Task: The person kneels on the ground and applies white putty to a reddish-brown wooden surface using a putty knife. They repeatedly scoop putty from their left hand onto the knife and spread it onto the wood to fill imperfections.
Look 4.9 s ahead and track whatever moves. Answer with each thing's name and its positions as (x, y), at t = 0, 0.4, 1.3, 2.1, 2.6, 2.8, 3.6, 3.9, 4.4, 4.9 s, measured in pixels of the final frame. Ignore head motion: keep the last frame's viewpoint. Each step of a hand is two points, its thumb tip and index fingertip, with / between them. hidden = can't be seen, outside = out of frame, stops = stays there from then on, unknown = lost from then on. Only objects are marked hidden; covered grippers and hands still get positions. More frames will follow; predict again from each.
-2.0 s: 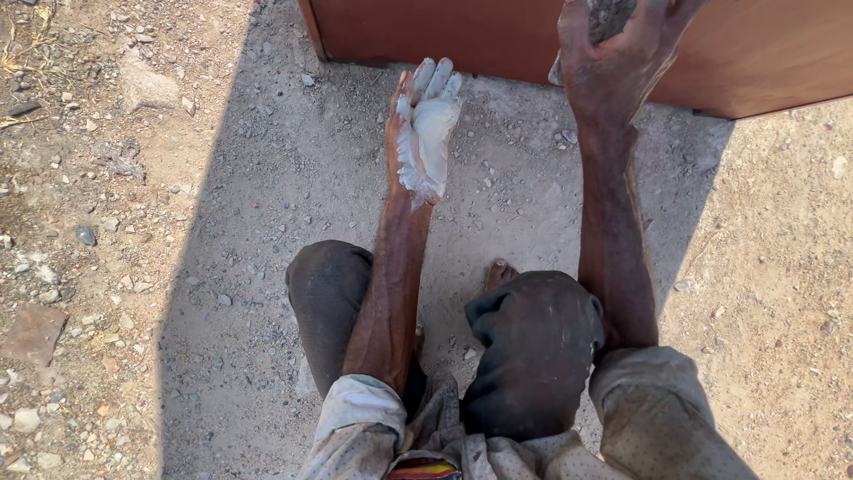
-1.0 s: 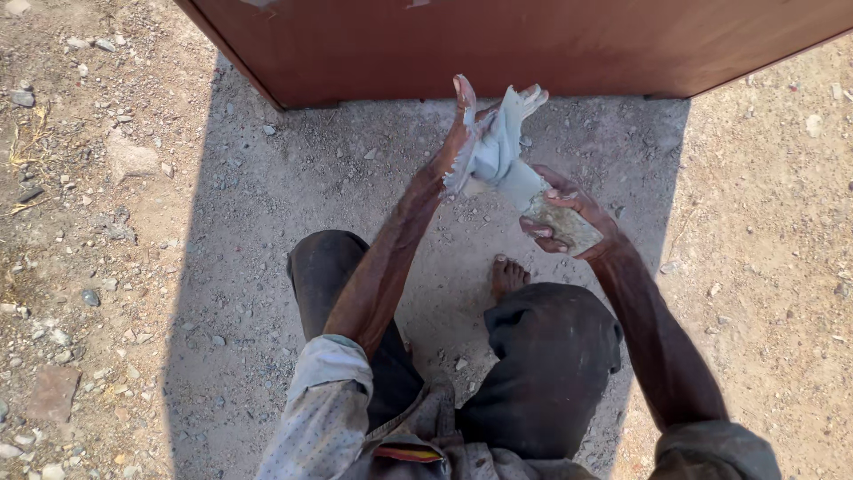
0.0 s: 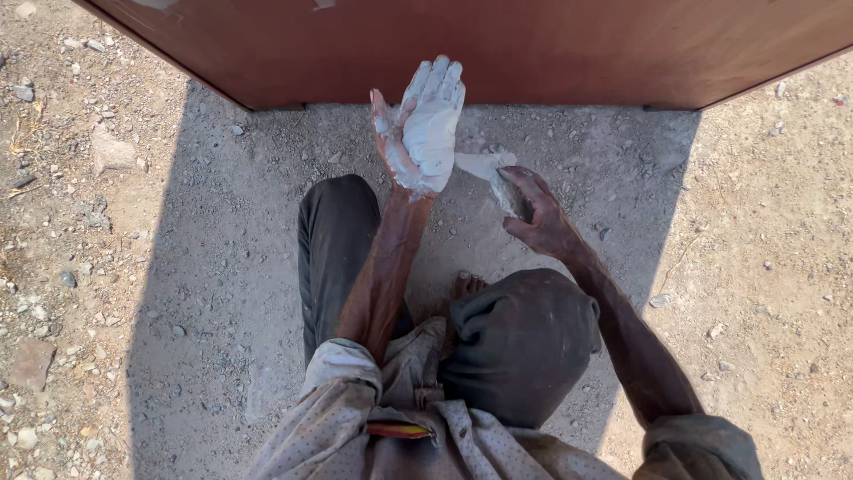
wide putty knife: (496, 173) (501, 191) (569, 32) (547, 42) (679, 79) (694, 65) (542, 176) (635, 107) (680, 47) (658, 163)
lump of white putty: (431, 139) (456, 109) (406, 197) (401, 199) (425, 195) (410, 198) (535, 141) (483, 132) (404, 205) (506, 158)
left hand: (372, 101)/(432, 66) (404, 49)/(479, 51) (383, 154)/(417, 150) (377, 162)/(410, 152) (405, 150)/(437, 152) (397, 154)/(421, 161) (517, 93)/(550, 90) (453, 72)/(500, 67) (381, 162)/(417, 157) (498, 103)/(538, 114)
right hand: (503, 227)/(504, 172) (516, 217)/(505, 172) (530, 98)/(565, 43) (515, 105)/(544, 48) (673, 103)/(697, 65) (710, 45)/(743, 29) (530, 227)/(556, 175) (606, 163)/(654, 110) (662, 75)/(718, 17) (669, 203)/(651, 156)

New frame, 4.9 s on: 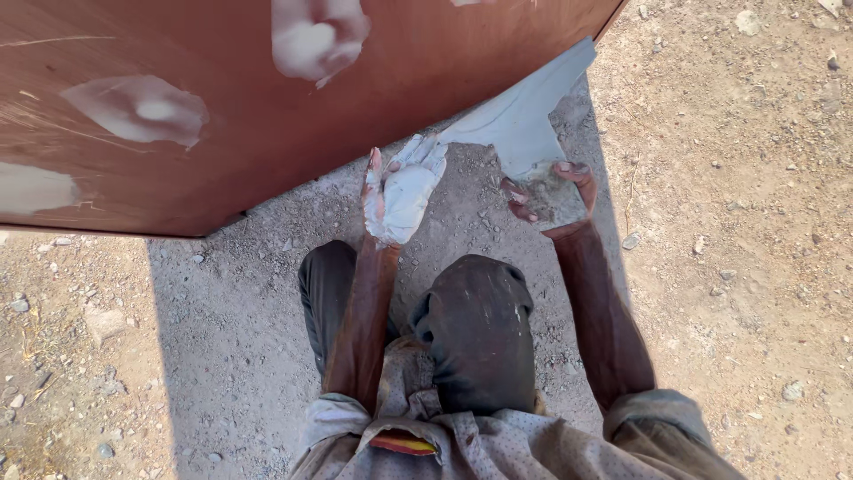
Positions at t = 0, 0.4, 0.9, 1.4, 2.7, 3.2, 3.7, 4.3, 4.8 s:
wide putty knife: (529, 140) (439, 193) (487, 203) (636, 7) (519, 140) outside (578, 62) (450, 207) (463, 232)
lump of white putty: (409, 195) (398, 162) (413, 145) (390, 248) (405, 153) (364, 259) (378, 252) (425, 167) (439, 176)
left hand: (371, 156)/(418, 142) (347, 146)/(388, 111) (353, 100)/(427, 85) (365, 211)/(396, 204) (350, 119)/(400, 88) (327, 229)/(363, 212) (345, 217)/(377, 202) (377, 152)/(421, 126) (387, 120)/(460, 126)
right hand: (556, 171)/(522, 134) (467, 239)/(452, 183) (506, 217)/(487, 180) outside (524, 186)/(530, 132) outside (572, 107)/(594, 47) (473, 251)/(466, 193) (486, 260)/(462, 222)

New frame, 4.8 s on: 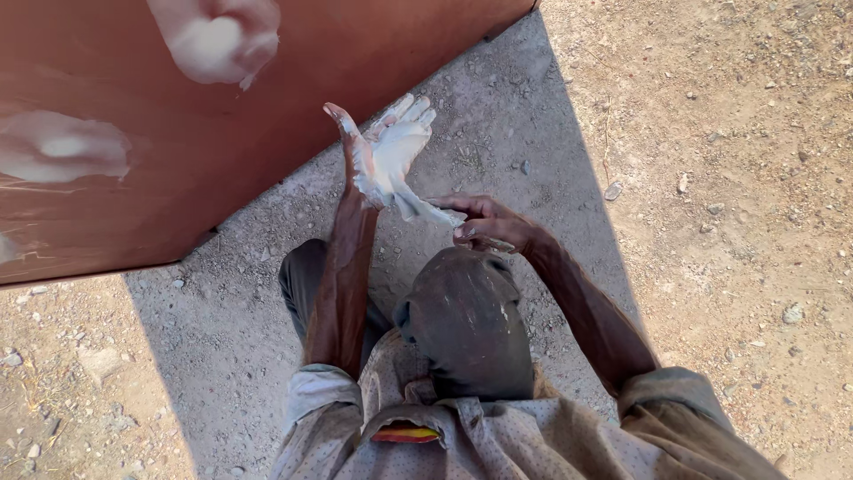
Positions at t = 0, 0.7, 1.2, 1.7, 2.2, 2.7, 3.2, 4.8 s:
wide putty knife: (429, 212) (544, 74) (489, 49) (478, 151) (504, 141) (521, 52) (519, 26) (446, 190)
lump of white putty: (395, 157) (356, 264) (384, 229) (421, 164) (378, 155) (347, 254) (340, 269) (365, 172)
left hand: (326, 108)/(409, 100) (327, 233)/(358, 222) (357, 197)/(385, 187) (380, 130)/(431, 112) (323, 119)/(370, 90) (303, 229)/(341, 208) (296, 244)/(332, 221) (313, 135)/(367, 119)
right hand: (455, 237)/(428, 202) (554, 42)/(549, 42) (481, 65)/(500, 41) (473, 208)/(468, 154) (512, 150)/(498, 137) (547, 47)/(515, 47) (551, 16)/(511, 19) (470, 200)/(444, 184)

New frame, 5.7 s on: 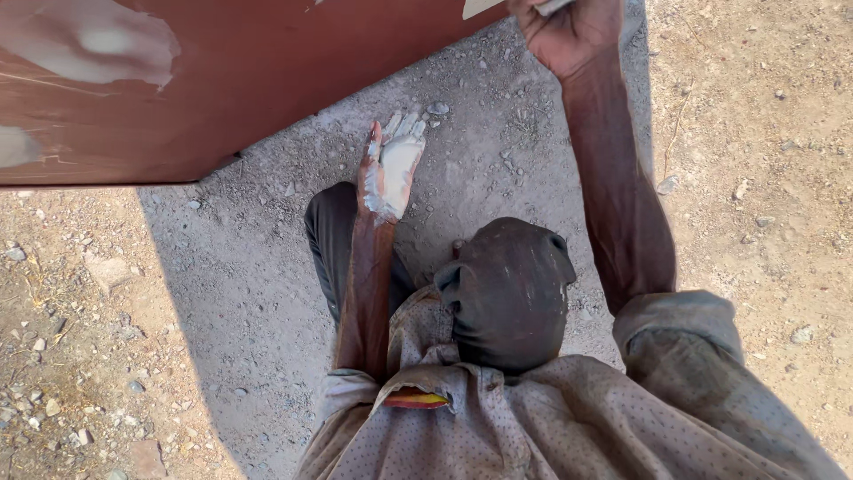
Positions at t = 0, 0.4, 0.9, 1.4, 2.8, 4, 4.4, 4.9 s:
wide putty knife: (496, 132) (491, 120) (525, 91) (527, 17) (388, 69) (309, 180) (395, 81) (414, 34)
lump of white putty: (400, 169) (428, 130) (382, 128) (375, 193) (273, 169) (306, 119) (265, 177) (296, 204)
left hand: (370, 130)/(399, 117) (381, 102)/(433, 82) (320, 90)/(373, 56) (327, 162)/(366, 135) (250, 157)/(222, 130) (255, 141)/(283, 94) (198, 196)/(220, 139) (230, 209)/(259, 159)

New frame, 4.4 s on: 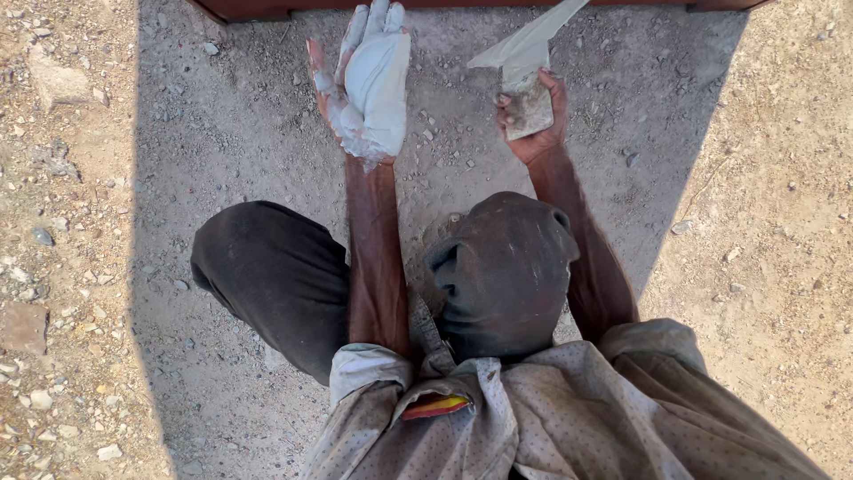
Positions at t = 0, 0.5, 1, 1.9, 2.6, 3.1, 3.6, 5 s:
wide putty knife: (525, 69) (554, 40) (574, 100) (524, 63) (541, 68) (453, 134) (507, 59) (484, 121)
lump of white putty: (380, 88) (389, 131) (448, 118) (402, 134) (406, 126) (400, 102) (397, 117) (381, 102)
left hand: (305, 69)/(358, 26) (328, 100)/(373, 68) (418, 81)/(449, 57) (384, 106)/(385, 80) (371, 84)/(402, 66) (335, 85)/(378, 37) (340, 80)/(381, 43) (312, 82)/(365, 33)
right hand: (537, 80)/(519, 68) (586, 27)/(544, 11) (589, 128)/(568, 90) (545, 60)/(520, 50) (582, 76)/(550, 68) (471, 185)/(465, 130) (533, 56)/(507, 49) (491, 146)/(484, 105)

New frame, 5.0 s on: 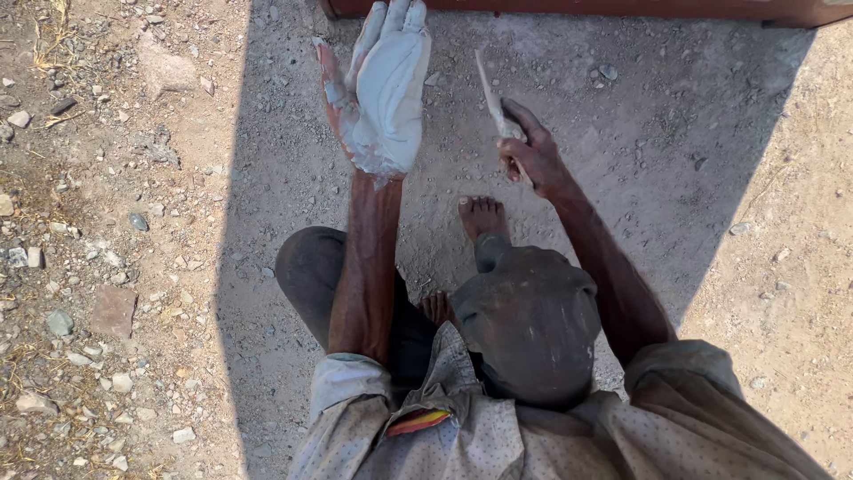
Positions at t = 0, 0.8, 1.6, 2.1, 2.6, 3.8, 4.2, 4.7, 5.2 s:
wide putty knife: (500, 117) (581, 15) (457, 227) (396, 41) hidden (420, 68) (450, 80) (403, 33) hidden
lump of white putty: (393, 91) (375, 119) (359, 169) (286, 142) (290, 140) (299, 113) (283, 123) (290, 132) (276, 141)
left hand: (322, 66)/(381, 17) (319, 79)/(360, 41) (289, 152)/(344, 106) (252, 138)/(239, 104) (294, 136)/(269, 115) (243, 116)/(260, 75) (206, 119)/(259, 68) (211, 121)/(254, 65) (211, 138)/(237, 89)
right hand: (504, 143)/(501, 100) outside (480, 257)/(456, 214) (437, 94)/(404, 50) unknown

